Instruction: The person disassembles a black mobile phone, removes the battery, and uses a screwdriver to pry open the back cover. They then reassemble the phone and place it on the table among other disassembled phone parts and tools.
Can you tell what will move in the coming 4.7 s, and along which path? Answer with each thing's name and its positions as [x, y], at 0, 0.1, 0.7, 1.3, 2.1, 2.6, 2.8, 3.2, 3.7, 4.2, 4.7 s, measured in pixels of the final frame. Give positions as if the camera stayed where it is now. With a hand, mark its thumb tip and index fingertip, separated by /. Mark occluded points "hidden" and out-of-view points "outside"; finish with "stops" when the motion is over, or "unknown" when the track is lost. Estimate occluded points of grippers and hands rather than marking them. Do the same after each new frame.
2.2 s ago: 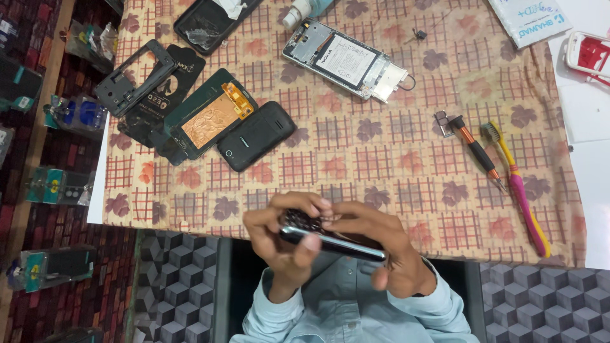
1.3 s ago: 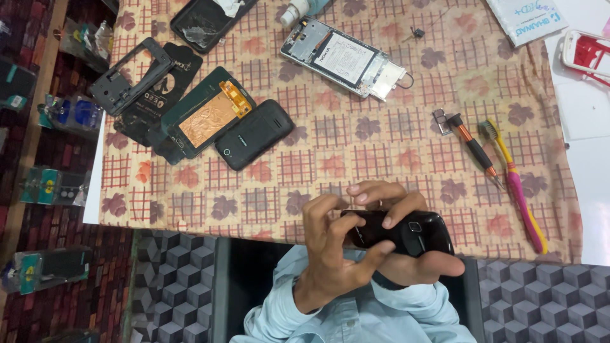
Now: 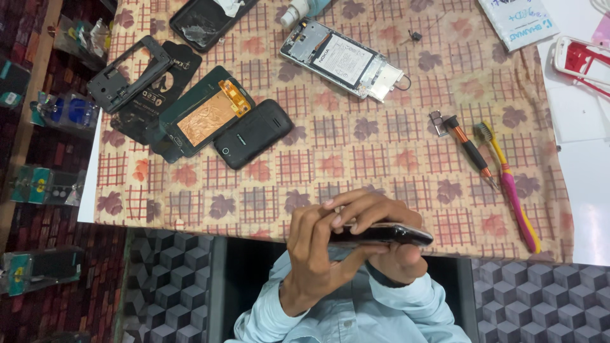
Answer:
black keypad mobile phone: [379, 234] [379, 231] [386, 227] [383, 234] [375, 248] [382, 239] [389, 237] [389, 236] [389, 238] [383, 241] [382, 246]
left hand: [385, 248]/[343, 216] [383, 243]/[343, 212] [385, 243]/[350, 215] [405, 269]/[370, 232] [400, 260]/[358, 232] [396, 257]/[353, 225] [388, 252]/[351, 228] [384, 248]/[349, 230] [382, 250]/[342, 223] [373, 238]/[343, 227] [379, 247]/[344, 230]
right hand: [422, 257]/[354, 232] [423, 250]/[356, 227] [426, 238]/[365, 215] [456, 262]/[361, 230] [438, 250]/[358, 241] [466, 246]/[361, 227] [478, 245]/[374, 231] [477, 231]/[377, 234] [477, 247]/[375, 233] [466, 240]/[364, 236] [457, 252]/[361, 233]

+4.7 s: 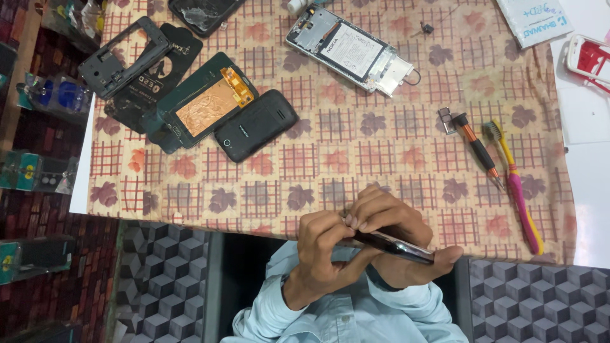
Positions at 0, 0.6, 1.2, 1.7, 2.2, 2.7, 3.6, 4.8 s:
black keypad mobile phone: [389, 245] [350, 236] [332, 226] [317, 230] [311, 226] [312, 218] [324, 217] [345, 206]
left hand: [384, 245]/[351, 228] [366, 257]/[324, 213] [352, 254]/[313, 202] [349, 247]/[308, 205] [337, 240]/[288, 209] [338, 227]/[293, 200] [329, 209]/[314, 200] [341, 220]/[348, 216]
right hand: [466, 254]/[367, 232] [393, 255]/[331, 213] [359, 245]/[318, 195] [347, 243]/[317, 208] [337, 241]/[310, 210] [338, 224]/[313, 214] [334, 232]/[319, 197] [358, 221]/[334, 185]

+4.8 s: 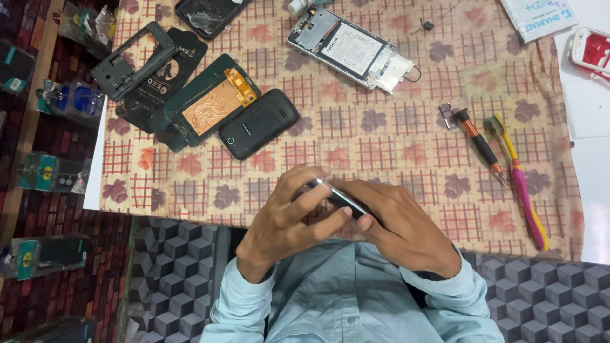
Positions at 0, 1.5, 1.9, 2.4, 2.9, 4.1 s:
black keypad mobile phone: [343, 201] [349, 222] [344, 199] [350, 175] [348, 183] [351, 220]
left hand: [341, 216]/[345, 211] [320, 214]/[320, 201] [334, 209]/[327, 176] [329, 199]/[342, 148] [337, 207]/[334, 173] [307, 247]/[335, 227]
right hand: [354, 216]/[334, 181] [350, 274]/[332, 195] [360, 213]/[359, 192] [373, 165]/[359, 171] [371, 184]/[357, 169] [369, 213]/[358, 198]

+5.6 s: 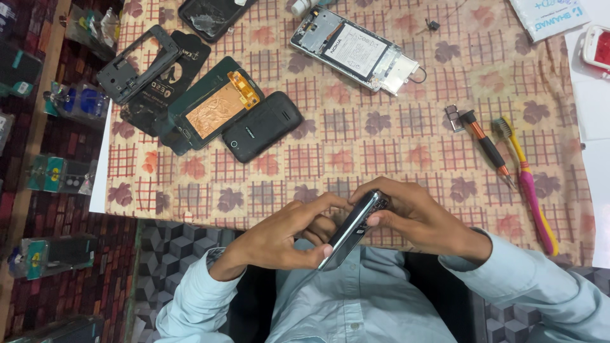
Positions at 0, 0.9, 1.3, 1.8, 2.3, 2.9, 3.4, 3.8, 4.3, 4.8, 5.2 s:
black keypad mobile phone: [353, 230] [365, 204] [349, 191] [346, 201] [342, 200] [338, 201] [339, 204] [347, 197] [358, 198] [375, 194] [388, 191]
left hand: [326, 250]/[351, 208] [356, 236]/[340, 160] [358, 225]/[328, 153] [334, 203]/[326, 151] [325, 203]/[329, 155] [324, 201]/[327, 155] [324, 212]/[330, 156] [341, 220]/[332, 145] [361, 225]/[346, 158] [376, 217]/[365, 163] [386, 237]/[375, 174]
right hand: [368, 221]/[353, 201] [367, 228]/[379, 151] [350, 246]/[359, 173] [359, 244]/[345, 179] [357, 242]/[344, 180] [355, 244]/[343, 180] [342, 245]/[344, 179] [354, 232]/[359, 167] [356, 225]/[365, 160] [366, 208]/[375, 153] [379, 196]/[395, 147]

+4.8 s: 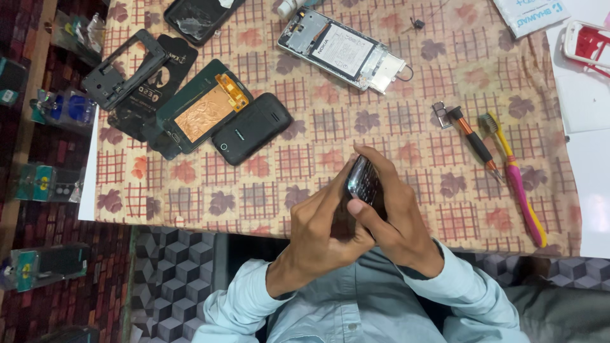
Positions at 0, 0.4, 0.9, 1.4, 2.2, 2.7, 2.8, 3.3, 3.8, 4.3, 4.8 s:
black keypad mobile phone: [363, 189] [376, 186] [383, 186] [387, 186] [376, 198] [348, 203] [341, 193] [333, 193] [328, 201] [323, 206] [323, 203]
left hand: [365, 212]/[351, 158] [376, 231]/[362, 169] [369, 236]/[365, 176] [367, 237]/[363, 185] [384, 229]/[392, 204] [370, 232]/[334, 172] [364, 220]/[316, 159] [358, 212]/[308, 174] [340, 205]/[303, 181] [331, 206]/[296, 194] [321, 201]/[308, 204]
right hand: [355, 203]/[362, 147] [367, 190]/[382, 140] [373, 191]/[390, 141] [381, 189]/[400, 141] [394, 175]/[357, 151] [355, 239]/[352, 171] [345, 227]/[343, 174] [349, 219]/[335, 176] [346, 221]/[330, 184] [339, 223]/[324, 185] [336, 224]/[325, 183]

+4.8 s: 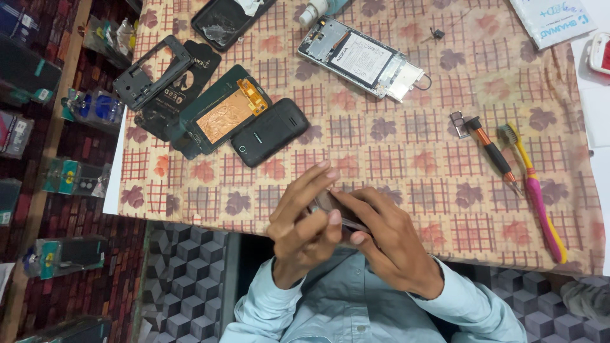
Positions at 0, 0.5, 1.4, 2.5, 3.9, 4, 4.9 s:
black keypad mobile phone: [337, 211] [340, 220] [338, 248] [339, 222] [339, 214] [340, 209] [371, 183]
black phone back cover: hidden hidden hidden hidden [325, 235] [328, 231] [333, 203]
left hand: [335, 208]/[323, 211] [368, 239]/[333, 220] [310, 236]/[301, 206] [329, 237]/[325, 191] [310, 210]/[317, 183] [312, 203]/[318, 178] [311, 168]/[314, 154]
right hand: [349, 231]/[340, 191] [355, 239]/[342, 204] [334, 272]/[335, 232] [333, 255]/[336, 193] [349, 232]/[346, 193] [347, 226]/[346, 189] [373, 197]/[372, 145]

